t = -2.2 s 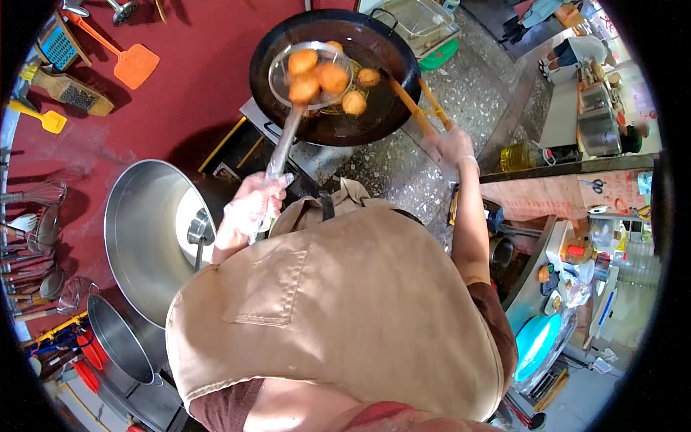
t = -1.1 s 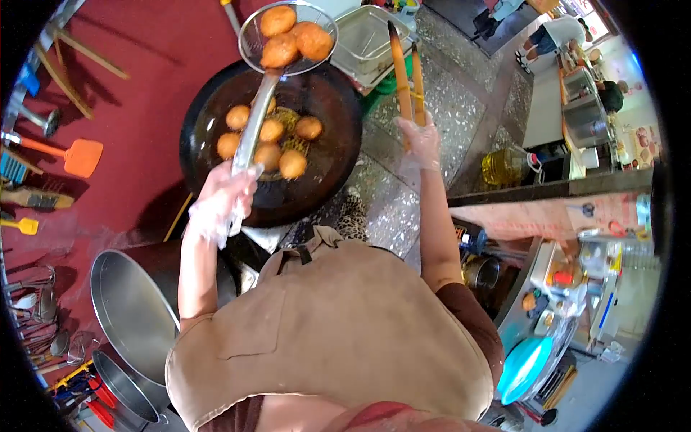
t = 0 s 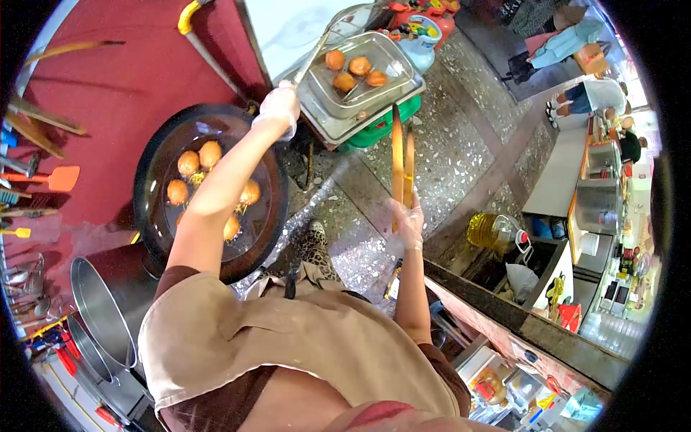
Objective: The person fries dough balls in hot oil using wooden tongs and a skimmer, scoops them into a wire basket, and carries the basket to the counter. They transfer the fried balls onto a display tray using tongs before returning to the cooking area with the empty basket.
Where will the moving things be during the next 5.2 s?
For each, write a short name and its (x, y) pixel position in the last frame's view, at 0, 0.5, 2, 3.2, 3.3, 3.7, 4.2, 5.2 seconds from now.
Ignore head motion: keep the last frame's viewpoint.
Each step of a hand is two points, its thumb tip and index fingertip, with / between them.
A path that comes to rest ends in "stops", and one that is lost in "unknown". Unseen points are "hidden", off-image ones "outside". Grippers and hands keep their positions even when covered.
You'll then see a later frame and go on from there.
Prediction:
wire mesh skimmer: (321, 43) (125, 197) (159, 250) (143, 263) (145, 264) (153, 263) (153, 266) (154, 260)
wooden tongs: (403, 162) (276, 201) (184, 204) (206, 180) (200, 183) (210, 198) (210, 206) (251, 222)
round fried dough ball: hidden (158, 218) (149, 219) (134, 233) (135, 236) (146, 237) (146, 240) (151, 230)
round fried dough ball: hidden (178, 175) (178, 175) (178, 175) (175, 178) (170, 192) (173, 199) (154, 213)
left hand: (293, 96)/(284, 95) (154, 278)/(150, 279) (195, 299)/(196, 302) (187, 321)/(188, 324) (187, 321)/(190, 324) (193, 318)/(193, 320) (194, 320)/(195, 323) (190, 317)/(190, 319)
right hand: (391, 200)/(407, 188) (278, 249)/(281, 230) (210, 235)/(217, 200) (225, 200)/(234, 177) (215, 199)/(223, 194) (219, 205)/(223, 204) (214, 202)/(220, 219) (278, 229)/(269, 202)

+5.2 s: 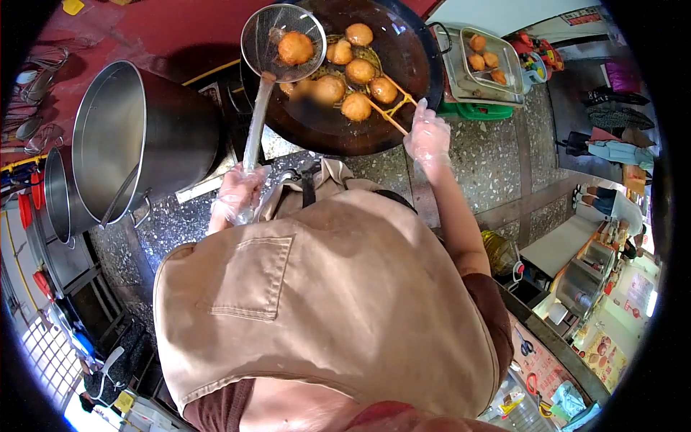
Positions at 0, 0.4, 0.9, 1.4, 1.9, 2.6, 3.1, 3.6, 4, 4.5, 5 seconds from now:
wooden tongs: (393, 109) (390, 97) (409, 100) (420, 90) (391, 70) (410, 81) (371, 118) (373, 109) (359, 106) (340, 118) (374, 143)
round fried dough ball: (295, 49) (297, 48) (302, 47) (297, 44) (297, 40) (291, 40) (285, 40) (283, 41) stops
right hand: (417, 130)/(426, 103) (409, 124)/(422, 103) (425, 100)/(414, 126) (426, 127)/(445, 116) (403, 89)/(418, 65) (413, 114)/(440, 96) (390, 149)/(413, 116) (390, 139)/(409, 114) (382, 135)/(401, 103) (370, 150)/(386, 112) (397, 175)/(416, 155)

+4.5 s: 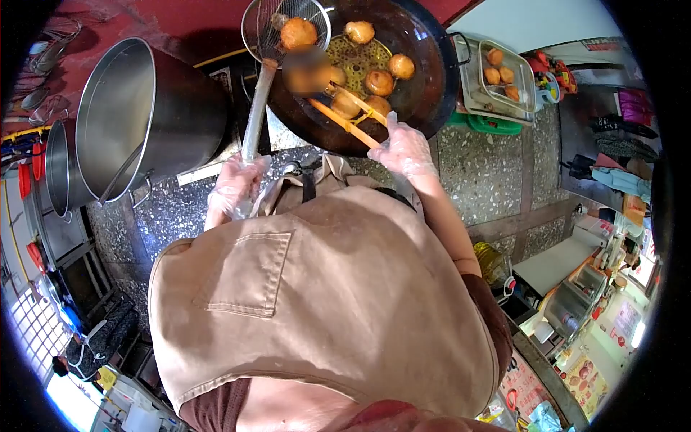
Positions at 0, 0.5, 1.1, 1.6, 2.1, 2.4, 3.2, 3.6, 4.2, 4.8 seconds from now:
wire mesh skimmer: (269, 67) (271, 69) (267, 72) (265, 71) (262, 66) (263, 66) (258, 61) (257, 65) stops
wooden tongs: (351, 118) (382, 146) (359, 146) (347, 141) (371, 121) (369, 118) (352, 121) (344, 109) (344, 106) (352, 64)
round fried dough ball: (298, 35) (300, 38) (296, 39) (294, 38) (290, 32) (293, 33) (286, 26) (285, 30) (281, 31) (280, 28)
round fried dough ball: (345, 104) (345, 104) (326, 111) (324, 96) (336, 87) (340, 84) (312, 86) (307, 82) (308, 86) (338, 70)
right hand: (378, 153)/(398, 116) (402, 181)/(423, 163) (383, 186)/(408, 143) (372, 177)/(395, 141) (386, 157)/(412, 133) (382, 150)/(408, 125) (372, 158)/(393, 124) (360, 145)/(385, 116) (362, 144)/(387, 110) (369, 85)/(386, 60)

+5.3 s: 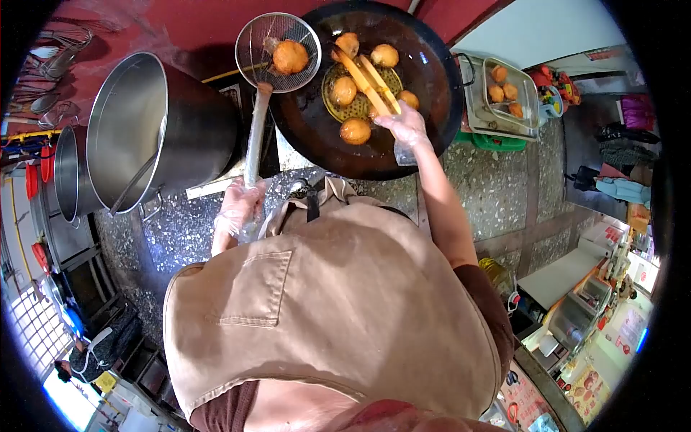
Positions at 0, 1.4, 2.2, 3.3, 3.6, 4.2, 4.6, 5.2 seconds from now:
wire mesh skimmer: (265, 92) (285, 106) (290, 74) (331, 64) (326, 82) (336, 90) (348, 33) (331, 18)
wooden tongs: (370, 84) (332, 129) (408, 118) (438, 138) (438, 141) (442, 137) (435, 132) (430, 130)
round fried dough ball: (289, 57) (311, 67) (323, 29) (389, 27) (380, 49) (385, 60) (383, 52) (380, 38)
oval fried dough ball: (347, 45) (265, 97) (283, 60) (345, 58) (345, 77) (359, 91) (355, 87) (348, 81)
left hand: (267, 183)/(262, 190) (287, 185)/(280, 189) (282, 168)/(279, 166) (288, 178)/(288, 173) (285, 181)/(282, 173) (291, 184)/(287, 178) (285, 176)/(284, 167) (275, 167)/(275, 156)
right hand: (377, 120)/(391, 107) (346, 181)/(372, 145) (398, 152)/(397, 145) (420, 166)/(418, 161) (421, 166)/(419, 163) (423, 163)/(421, 160) (417, 158)/(416, 155) (412, 158)/(413, 152)

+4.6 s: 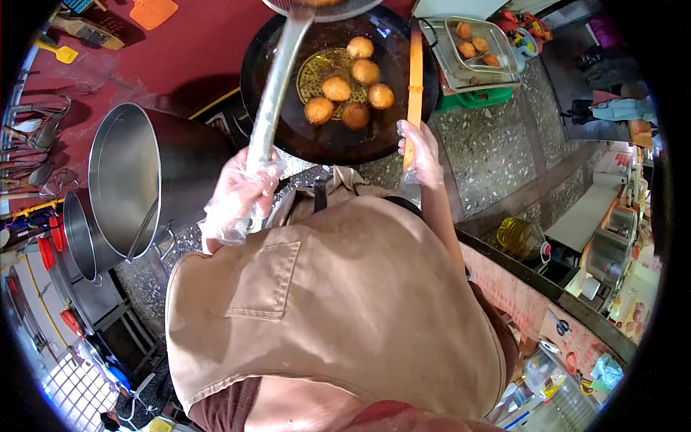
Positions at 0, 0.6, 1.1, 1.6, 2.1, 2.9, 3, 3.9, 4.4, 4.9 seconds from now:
wire mesh skimmer: (298, 22) (277, 12) (290, 73) (298, 107) (251, 29) (317, 47) (344, 81) (521, 49) (524, 42) (517, 36)
wooden tongs: (415, 95) (410, 95) (414, 98) (410, 107) (400, 108) (444, 114) (468, 123) (525, 73) (516, 63) (520, 54)
round fried dough ball: (338, 30) (331, 18) (325, 8) (331, 48) (321, 23) outside (312, 25) (506, 32) (491, 33) (494, 44)
oval fried dough ball: (313, 54) (308, 48) (303, 43) (312, 79) (303, 57) (288, 24) (299, 61) (491, 45) (488, 43) (479, 36)
left hand: (277, 167)/(275, 160) (265, 158)/(263, 150) (276, 187)/(273, 183) (289, 189)/(285, 192) (247, 165)/(246, 156) (302, 158)/(298, 155) (323, 162)/(318, 174) (502, 101)/(495, 100) (516, 85)/(510, 87) (519, 86)/(512, 88)
right hand: (405, 124)/(404, 123) (401, 125)/(400, 122) (401, 131)/(403, 126) (397, 139)/(400, 132) (391, 139)/(393, 132) (435, 153)/(440, 139) (457, 158)/(461, 148) (528, 99)/(545, 87) (524, 86)/(527, 81) (526, 73)/(531, 69)

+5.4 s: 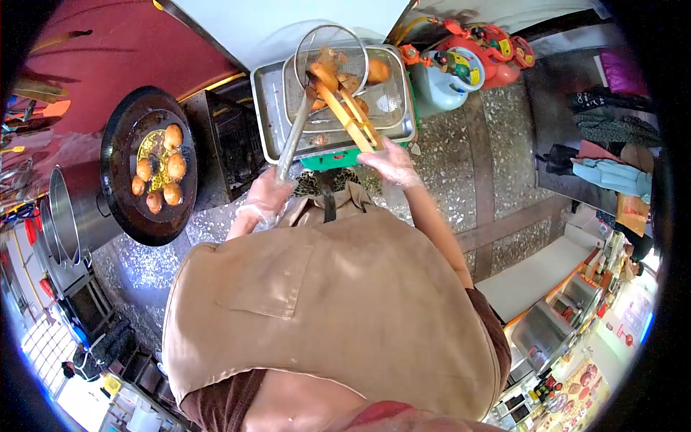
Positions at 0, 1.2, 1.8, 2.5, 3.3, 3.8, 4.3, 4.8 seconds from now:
wire mesh skimmer: (309, 97) (279, 86) (322, 43) (318, 55) stops
wooden tongs: (351, 117) (407, 118) (423, 147) (411, 148) (454, 248) (446, 258) (400, 185) (398, 163)
oval fried dough ball: (324, 76) (374, 114) stops
left hand: (292, 184)/(287, 181) (266, 175)/(254, 174) (254, 80)/(250, 72) (262, 89)/(254, 84) (331, 145)/(327, 132) (324, 182)/(321, 175) (283, 159)/(281, 156) (293, 121)/(287, 123)
right hand: (359, 161)/(374, 144) (406, 160)/(432, 146) (407, 180)/(428, 178) (392, 180)/(401, 178) (424, 282)/(420, 264) (416, 287)/(409, 278) (383, 214)/(381, 210) (381, 194)/(383, 195)

